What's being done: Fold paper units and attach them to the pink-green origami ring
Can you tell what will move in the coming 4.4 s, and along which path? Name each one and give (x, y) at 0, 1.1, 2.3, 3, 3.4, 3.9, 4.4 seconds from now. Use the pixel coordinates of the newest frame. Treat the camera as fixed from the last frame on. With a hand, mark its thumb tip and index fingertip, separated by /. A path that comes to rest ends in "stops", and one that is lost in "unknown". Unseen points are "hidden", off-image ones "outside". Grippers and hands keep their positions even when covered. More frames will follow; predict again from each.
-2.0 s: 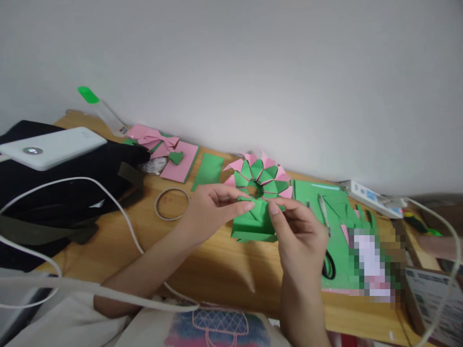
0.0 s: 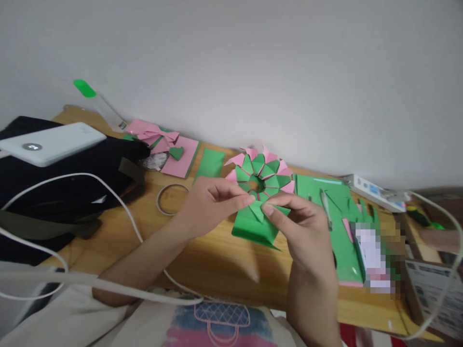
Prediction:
green folded paper unit: (255, 222) (249, 220) (281, 151) stops
left hand: (255, 197)/(249, 207) (254, 189)/(245, 201) (255, 143)/(247, 131) (259, 176)/(267, 162) (257, 175)/(267, 169) (259, 170)/(266, 164) (258, 168)/(265, 165)
right hand: (265, 204)/(265, 207) (252, 213)/(263, 225) (290, 185)/(290, 161) (276, 184)/(284, 166) (282, 184)/(286, 173) (287, 173)/(293, 175) (289, 169)/(320, 155)

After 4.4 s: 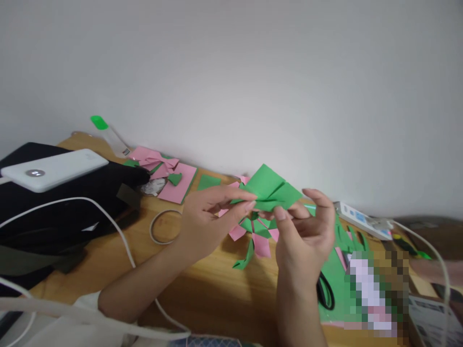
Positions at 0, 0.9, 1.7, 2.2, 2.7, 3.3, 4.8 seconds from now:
green folded paper unit: (269, 190) (277, 195) (275, 196) (273, 195) (267, 197) (263, 200) (255, 194)
left hand: (250, 203)/(256, 201) (253, 203)/(261, 199) (253, 204)/(258, 218) (257, 201)/(255, 225) (260, 210)/(251, 228) (258, 213)/(254, 226) (256, 215)/(254, 217)
right hand: (276, 206)/(301, 194) (273, 205)/(277, 211) (272, 204)/(276, 208) (269, 206)/(273, 210) (261, 208)/(265, 216) (257, 211)/(263, 220) (258, 210)/(263, 228)

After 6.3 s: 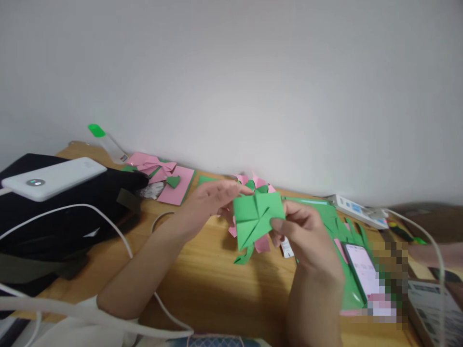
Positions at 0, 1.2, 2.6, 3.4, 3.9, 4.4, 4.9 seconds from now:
green folded paper unit: (257, 216) (256, 202) (262, 212) (272, 203) (270, 206) (283, 201) (283, 201)
left hand: (244, 190)/(250, 198) (246, 198)/(245, 186) (249, 214)/(258, 211) (255, 218)/(271, 207) (257, 217)/(269, 213) (263, 219)/(266, 207) (258, 211)/(253, 216)
right hand: (265, 221)/(277, 232) (267, 224)/(256, 206) (264, 229)/(268, 215) (278, 206)/(286, 209) (270, 209)/(281, 206) (289, 204)/(300, 208) (286, 208)/(300, 216)

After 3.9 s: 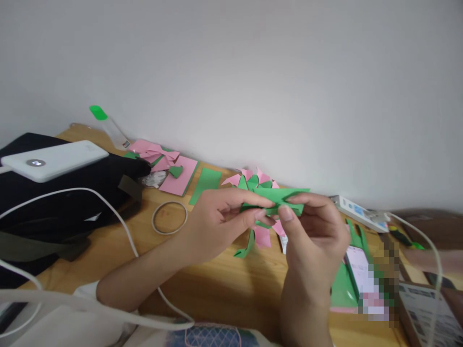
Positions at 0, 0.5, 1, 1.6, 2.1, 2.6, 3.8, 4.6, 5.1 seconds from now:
green folded paper unit: (279, 201) (293, 197) (293, 198) (295, 200) (300, 210) (304, 210) (267, 207) (270, 203) (273, 205)
left hand: (264, 212)/(278, 210) (271, 215)/(274, 203) (266, 206)/(261, 211) (263, 207)/(255, 213) (277, 222)/(268, 227) (272, 217)/(275, 227) (260, 205)/(269, 198) (266, 213)/(265, 211) (264, 228)/(262, 228)
right hand: (278, 205)/(290, 203) (299, 201)/(309, 206) (295, 205)/(310, 214) (298, 208)/(311, 216) (303, 223)/(319, 230) (308, 224)/(328, 232) (270, 206)/(288, 201) (269, 200)/(270, 209) (272, 200)/(276, 216)

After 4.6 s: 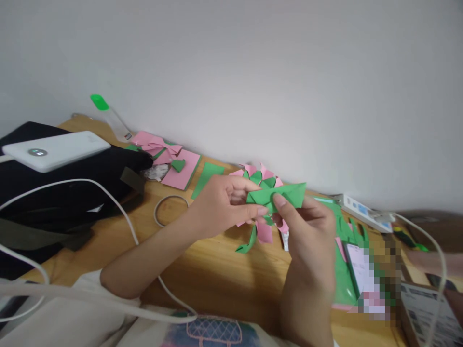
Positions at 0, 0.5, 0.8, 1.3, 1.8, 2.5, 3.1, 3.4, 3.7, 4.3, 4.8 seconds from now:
green folded paper unit: (276, 200) (279, 202) (280, 203) (278, 205) (271, 207) (277, 205) (277, 206) (278, 207) (279, 208) (271, 216) (258, 178)
left hand: (272, 210)/(270, 208) (269, 225)/(266, 225) (268, 228)/(262, 231) (268, 240)/(262, 233) (267, 227)/(266, 226) (266, 234)/(267, 234) (266, 239)/(263, 237) (265, 240)/(265, 239) (267, 241)/(269, 240) (270, 228)/(258, 237) (262, 187)/(252, 201)
right hand: (274, 196)/(275, 205) (278, 196)/(281, 213) (279, 198)/(283, 212) (276, 200)/(278, 213) (267, 204)/(272, 220) (277, 198)/(277, 213) (278, 199)/(276, 212) (277, 199)/(277, 212) (279, 202)/(281, 217) (268, 206)/(272, 224) (264, 204)/(262, 224)

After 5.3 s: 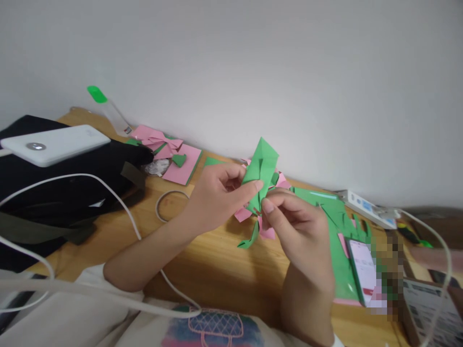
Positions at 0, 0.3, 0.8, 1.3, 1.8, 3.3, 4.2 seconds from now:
green folded paper unit: (260, 174) (260, 174) (262, 173) (268, 185) (260, 197) (258, 200) (249, 184)
left hand: (262, 182)/(252, 197) (262, 182)/(251, 197) (263, 183)/(254, 198) (272, 193)/(261, 209) (265, 184)/(248, 204) (265, 182)/(245, 208) (254, 166)/(242, 193)
right hand: (263, 201)/(262, 223) (261, 202)/(262, 223) (263, 203)/(264, 225) (266, 206)/(272, 232) (264, 208)/(273, 235) (263, 210)/(269, 241) (255, 215)/(262, 241)

